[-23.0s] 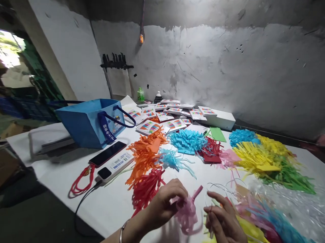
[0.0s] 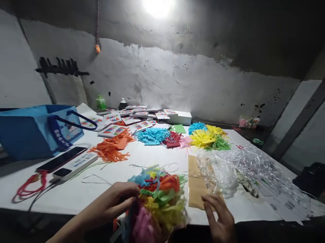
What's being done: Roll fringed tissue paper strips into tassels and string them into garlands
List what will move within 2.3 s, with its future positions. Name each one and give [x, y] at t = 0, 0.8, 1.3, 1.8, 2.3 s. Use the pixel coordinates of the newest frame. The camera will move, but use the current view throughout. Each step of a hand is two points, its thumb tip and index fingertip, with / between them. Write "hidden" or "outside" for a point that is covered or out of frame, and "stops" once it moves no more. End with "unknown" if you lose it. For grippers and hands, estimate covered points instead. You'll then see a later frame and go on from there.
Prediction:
multicolored tassel garland: [155, 202] outside [167, 226] [148, 230] [143, 227]
orange tissue tassel: [168, 184] outside [131, 198] [125, 201] [122, 198]
white string: [99, 180] [99, 180] [213, 219] outside outside
left hand: [140, 198]/[138, 205] outside [125, 205]/[127, 211] [118, 206]/[120, 211] [117, 202]/[120, 201]
right hand: [203, 205]/[197, 199] outside [238, 212]/[229, 207] [231, 242]/outside outside

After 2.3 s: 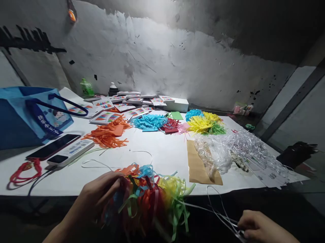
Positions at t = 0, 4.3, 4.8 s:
multicolored tassel garland: [150, 199] [161, 207] [165, 182]
orange tissue tassel: [127, 177] [129, 220] [138, 193]
white string: [216, 211] [89, 172] [97, 163]
left hand: [123, 180]/[125, 179] [145, 189]/[134, 194] [150, 157]/[156, 165]
right hand: [238, 226]/[236, 223] [205, 178]/[208, 185] [197, 157]/[194, 157]

